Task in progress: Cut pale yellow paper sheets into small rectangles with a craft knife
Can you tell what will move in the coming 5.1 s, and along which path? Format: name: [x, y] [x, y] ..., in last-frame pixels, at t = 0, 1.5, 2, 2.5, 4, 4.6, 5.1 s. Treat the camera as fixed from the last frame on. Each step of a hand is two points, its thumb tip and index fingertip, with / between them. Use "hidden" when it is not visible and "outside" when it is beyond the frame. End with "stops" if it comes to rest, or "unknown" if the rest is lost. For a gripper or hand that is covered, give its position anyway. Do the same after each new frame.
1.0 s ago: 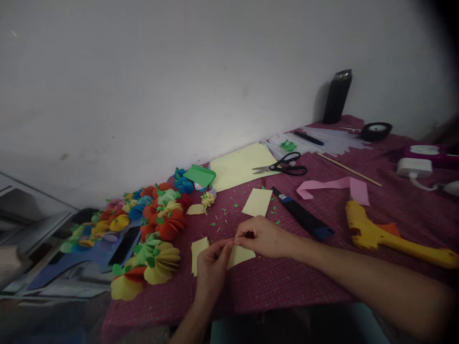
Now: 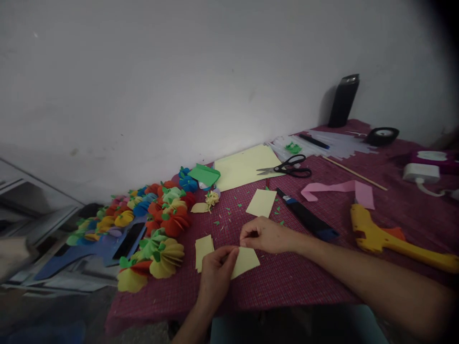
small folded pale yellow paper: [244, 261] [248, 266] [244, 270] [249, 266] [240, 269] [241, 261] [194, 249]
left hand: [237, 251]/[241, 249] [240, 254]/[245, 263] [236, 257]/[243, 264] unknown
right hand: [244, 243]/[244, 247] [250, 247]/[248, 251] [245, 251]/[243, 251] [249, 249]/[248, 253] [245, 247]/[243, 246] [247, 243]/[246, 247] [245, 233]/[244, 236]

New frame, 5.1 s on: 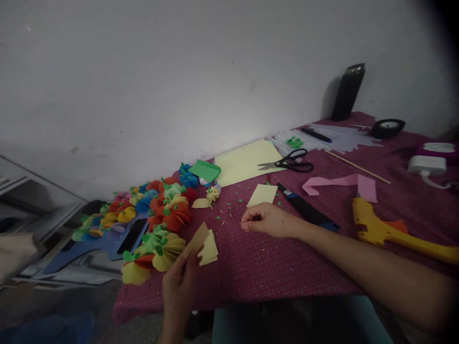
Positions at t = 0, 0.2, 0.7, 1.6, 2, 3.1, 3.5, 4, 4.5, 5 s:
small folded pale yellow paper: [196, 243] [200, 240] [205, 243] hidden hidden hidden hidden hidden hidden hidden
small pale yellow paper sheet: [262, 196] [262, 196] [262, 196] [262, 199] [260, 198] [236, 204] [242, 212] stops
left hand: [199, 255]/[201, 246] [193, 258]/[195, 238] [198, 261]/[204, 244] [230, 256]/[219, 229] [251, 270]/[257, 249] [238, 210]/[242, 207] [240, 212]/[243, 206] [236, 209]/[238, 202] [238, 211]/[236, 201] [240, 212]/[236, 202]
right hand: [245, 227]/[245, 230] [246, 227]/[246, 231] [247, 229]/[247, 232] [272, 191]/[268, 186] [270, 196]/[264, 192] [250, 201]/[248, 193] [250, 207]/[245, 210] [253, 208]/[242, 208] [248, 212]/[255, 222] [248, 212]/[255, 222]

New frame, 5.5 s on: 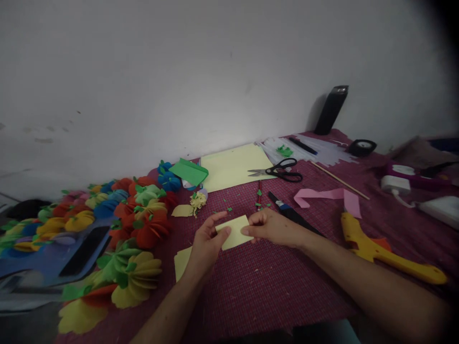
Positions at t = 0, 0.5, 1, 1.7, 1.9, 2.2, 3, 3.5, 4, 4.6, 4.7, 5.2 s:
small pale yellow paper sheet: [235, 232] [235, 233] [235, 233] [234, 241] [236, 240] [241, 245] [241, 242] [246, 234] [240, 227] [242, 244] [245, 248] [244, 249]
left hand: [232, 228]/[226, 214] [233, 228]/[226, 214] [233, 228]/[227, 215] [234, 229]/[238, 231] [235, 229]/[240, 230] [238, 233]/[245, 234] [237, 230]/[243, 232] [229, 225]/[235, 234] [237, 229]/[240, 240] [239, 232]/[240, 239] [241, 234]/[242, 242] [239, 236]/[240, 247]
right hand: [244, 231]/[251, 240] [245, 234]/[253, 240] [246, 236]/[252, 242] [245, 241]/[252, 249] [243, 241]/[251, 247] [242, 232]/[246, 236] [245, 227]/[245, 228] [252, 218]/[253, 222] [249, 220]/[251, 227] [245, 234]/[248, 240] [245, 232]/[246, 237] [254, 227]/[252, 230]

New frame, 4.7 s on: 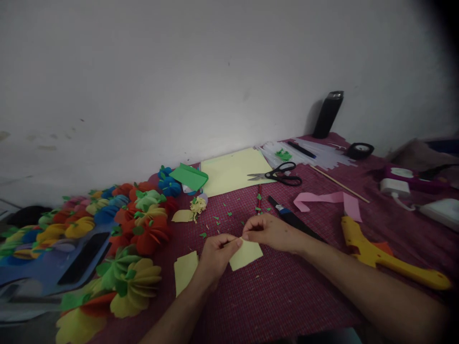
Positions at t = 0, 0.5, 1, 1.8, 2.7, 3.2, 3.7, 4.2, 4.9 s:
small pale yellow paper sheet: [245, 253] [244, 255] [246, 260] [249, 252] [249, 259] [222, 269] [187, 276] [194, 271] hidden
stack of pale yellow paper rectangles: [185, 270] [185, 270] [185, 270] [185, 270] [185, 270] [185, 270] [185, 270] [185, 270] [195, 285]
left hand: [241, 239]/[242, 247] [239, 242]/[240, 252] [242, 242]/[246, 252] [240, 241]/[242, 253] [227, 247]/[229, 258] [218, 267]/[216, 261] [174, 263]/[187, 255] [189, 266]/[193, 248] [199, 290]/[192, 266]
right hand: [245, 238]/[246, 242] [254, 232]/[252, 235] [248, 242]/[246, 245] [249, 237]/[247, 240] [243, 245]/[245, 248] [234, 260]/[231, 260] [237, 266]/[234, 268] [238, 271]/[235, 275] [240, 272]/[237, 278]

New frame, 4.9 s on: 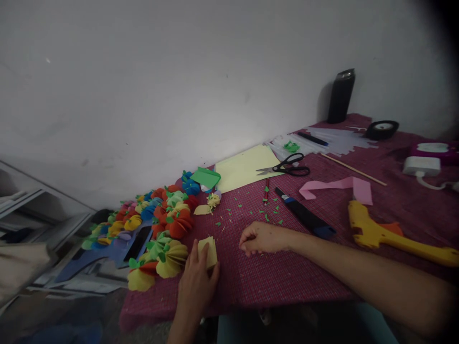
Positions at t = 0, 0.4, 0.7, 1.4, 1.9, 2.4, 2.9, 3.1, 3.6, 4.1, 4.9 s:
stack of pale yellow paper rectangles: [208, 252] [208, 253] [209, 251] [208, 237] stops
left hand: [215, 263]/[210, 245] [205, 267]/[207, 253] [202, 270]/[209, 255] [201, 259]/[208, 245] [233, 222]/[240, 206] [240, 221]/[244, 213] stops
right hand: [245, 248]/[243, 253] [245, 249]/[243, 254] [244, 250]/[244, 256] [243, 251]/[243, 256] [247, 253]/[244, 259] [254, 270]/[250, 269] [244, 186]/[244, 187] [253, 176]/[253, 177] [287, 169]/[281, 166] [285, 168]/[287, 165] unknown

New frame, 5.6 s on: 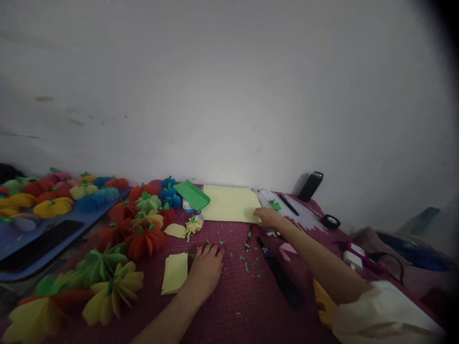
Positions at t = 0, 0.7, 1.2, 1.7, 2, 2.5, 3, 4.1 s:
large pale yellow paper sheet: [231, 204] [231, 200] [231, 199] [235, 201] [237, 201] [240, 187] [243, 182] [239, 208]
large light green paper sheet: hidden hidden [218, 212] [219, 214] [228, 211] stops
left hand: [221, 261]/[225, 251] [220, 261]/[225, 252] [220, 262]/[225, 252] [220, 262]/[225, 251] [221, 262]/[225, 252] [221, 263]/[226, 252] [235, 278]/[231, 253] [170, 283]/[176, 266]
right hand: [259, 222]/[255, 216] [235, 219]/[234, 214] [244, 211]/[247, 211] [241, 212]/[245, 217] [245, 210]/[249, 211] [255, 197]/[255, 198] [265, 201]/[260, 198] [266, 235]/[261, 231]

